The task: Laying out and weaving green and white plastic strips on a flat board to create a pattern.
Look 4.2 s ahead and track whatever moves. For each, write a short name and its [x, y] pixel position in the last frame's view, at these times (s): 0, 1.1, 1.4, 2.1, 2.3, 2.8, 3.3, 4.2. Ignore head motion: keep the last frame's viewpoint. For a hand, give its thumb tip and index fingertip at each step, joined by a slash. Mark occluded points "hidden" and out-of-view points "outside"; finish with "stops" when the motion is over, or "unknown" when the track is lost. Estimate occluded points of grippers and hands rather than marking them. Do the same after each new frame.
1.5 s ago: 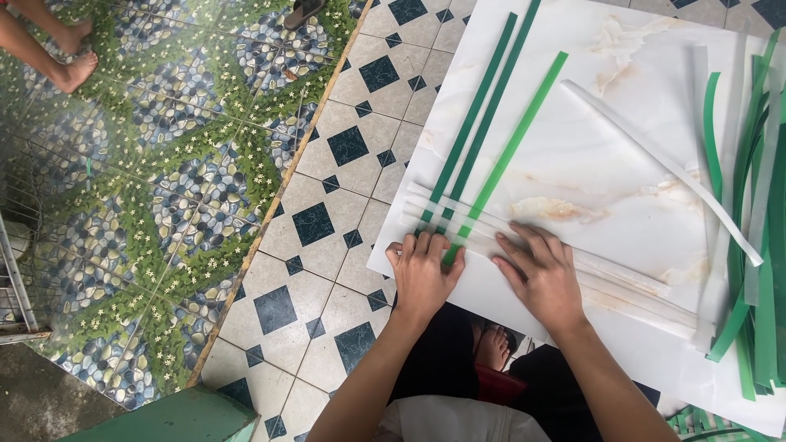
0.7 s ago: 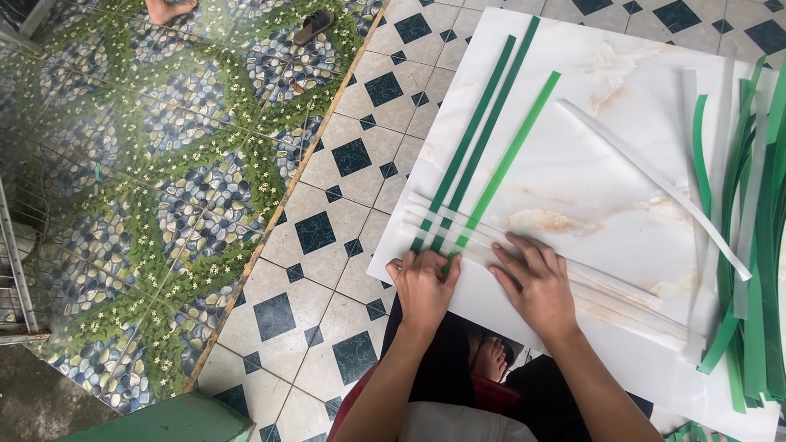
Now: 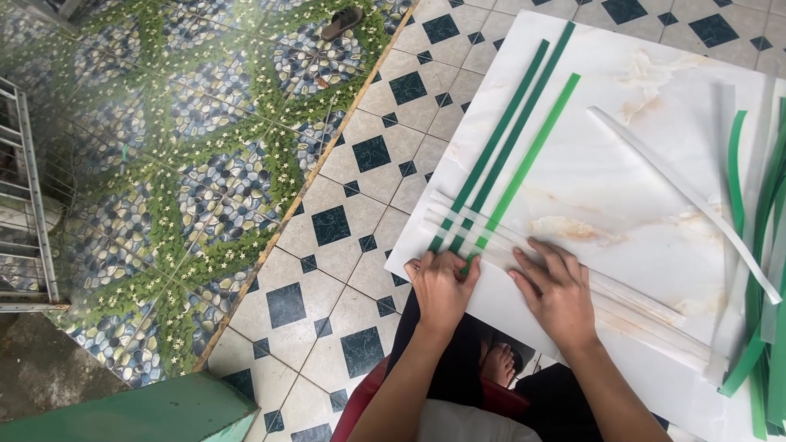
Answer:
left hand: [476, 260]/[464, 270] [477, 262]/[448, 246] [495, 246]/[473, 206] [496, 253]/[482, 211] [496, 252]/[476, 207] [495, 251]/[468, 206] outside/[651, 428] outside
right hand: [512, 274]/[514, 255] [512, 271]/[515, 249] [515, 272]/[515, 253] [525, 270]/[532, 245] [526, 270]/[537, 246] [527, 269]/[540, 247] stops

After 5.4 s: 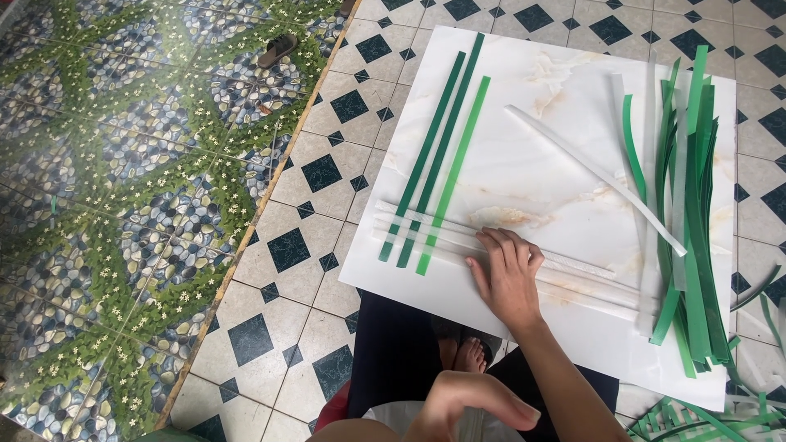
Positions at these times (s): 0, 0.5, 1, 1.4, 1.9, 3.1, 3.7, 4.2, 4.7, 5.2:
translucent white plastic strip: [603, 173] [603, 173] [603, 173] [603, 173] [603, 173] [587, 159] [548, 209] [544, 249] [565, 343] [552, 224]
left hand: outside/[524, 421] [533, 438]/outside [532, 408]/[528, 416] outside [499, 427]/[513, 423] [539, 390]/[516, 386] [536, 392]/[515, 388] [530, 389]/[557, 374] [531, 336]/[545, 328] [432, 224]/[416, 206]
right hand: [470, 258]/[480, 236] [470, 258]/[480, 237] [468, 259]/[478, 236] [469, 259]/[479, 237] [473, 257]/[484, 235] [651, 212]/[664, 208] [641, 267]/[628, 278] [647, 319]/[642, 328] [581, 358]/[585, 351] [524, 211]/[541, 235]

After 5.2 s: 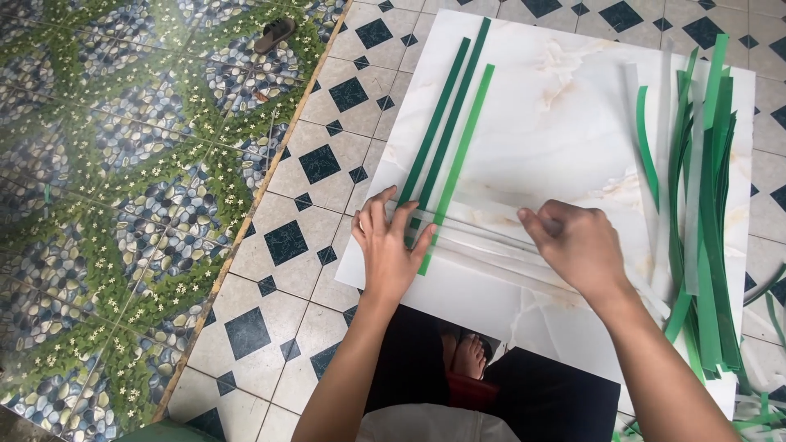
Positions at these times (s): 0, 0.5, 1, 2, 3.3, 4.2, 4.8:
translucent white plastic strip: [559, 230] [557, 229] [540, 221] [526, 217] [509, 227] stops
left hand: [431, 226]/[415, 207] [441, 228]/[411, 197] [442, 229]/[415, 202] [442, 229]/[414, 200] [446, 236]/[415, 203] [442, 247]/[419, 217] [443, 248]/[419, 216]
right hand: [529, 213]/[547, 240] [501, 211]/[513, 227] [485, 209]/[488, 210] [475, 202]/[479, 203] [461, 233]/[462, 212] [462, 240]/[450, 219] [456, 243]/[457, 224]

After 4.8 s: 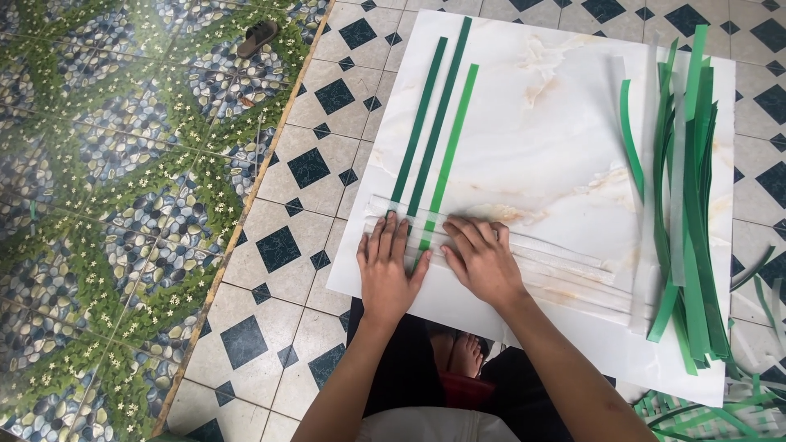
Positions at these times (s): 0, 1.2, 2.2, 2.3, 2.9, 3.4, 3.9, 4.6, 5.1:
curved green plastic strip: [630, 147] [630, 147] [630, 147] [630, 147] [630, 147] [634, 162] [634, 138] [715, 121] [528, 212]
bunch of green plastic strips: [688, 206] [693, 200] [709, 217] [709, 219] [706, 215] [694, 206] stops
right hand: [444, 246]/[444, 227] [650, 305]/[680, 328] [729, 352]/[728, 379] [725, 349]/[722, 375] [711, 288]/[726, 299] [632, 178]/[646, 164] [635, 136]/[640, 136] outside [519, 168]/[534, 157]

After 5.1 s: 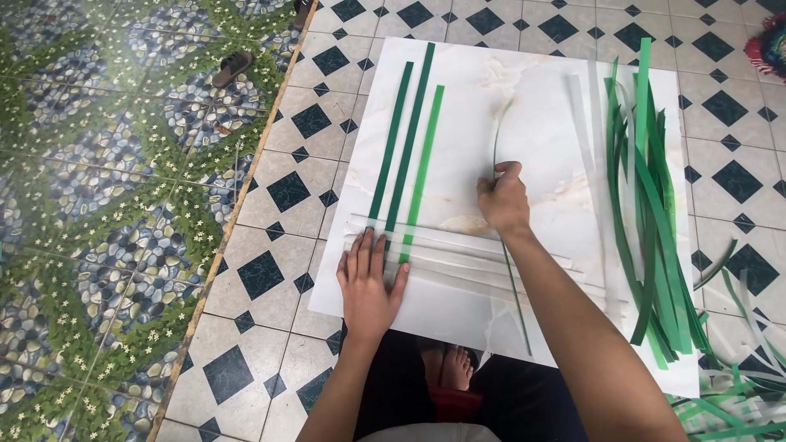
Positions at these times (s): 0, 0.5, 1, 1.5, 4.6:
curved green plastic strip: [500, 221] [462, 208] [460, 180] [480, 363] [484, 421]
left hand: [408, 265]/[385, 237] [406, 265]/[383, 238] [405, 266]/[382, 239] [358, 322]/[395, 285] [481, 413]/[452, 414]
right hand: [488, 180]/[501, 169] [469, 217]/[480, 224] [460, 219]/[456, 216] [523, 406]/[512, 408] [515, 418]/outside

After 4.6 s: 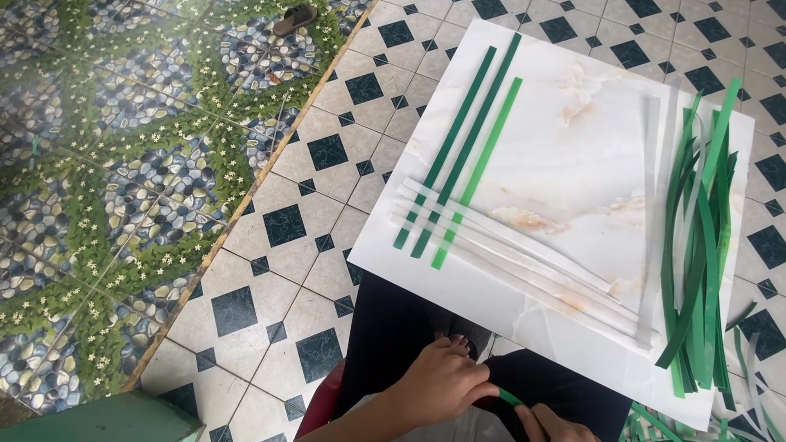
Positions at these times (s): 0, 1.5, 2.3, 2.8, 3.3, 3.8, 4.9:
curved green plastic strip: [507, 397] [564, 430] [522, 375] [526, 381] [513, 377] [519, 354] [487, 350]
left hand: [501, 390]/[469, 386] [477, 357]/[471, 363] [441, 281]/[435, 297] [537, 318]/[518, 290] outside/[538, 429] [453, 237]/[466, 234] [455, 242]/[467, 236]
right hand: [520, 407]/[537, 435] outside [564, 418]/outside [527, 378]/[523, 403] [515, 371]/[503, 390] [516, 340]/[511, 363] [480, 345]/[485, 332]

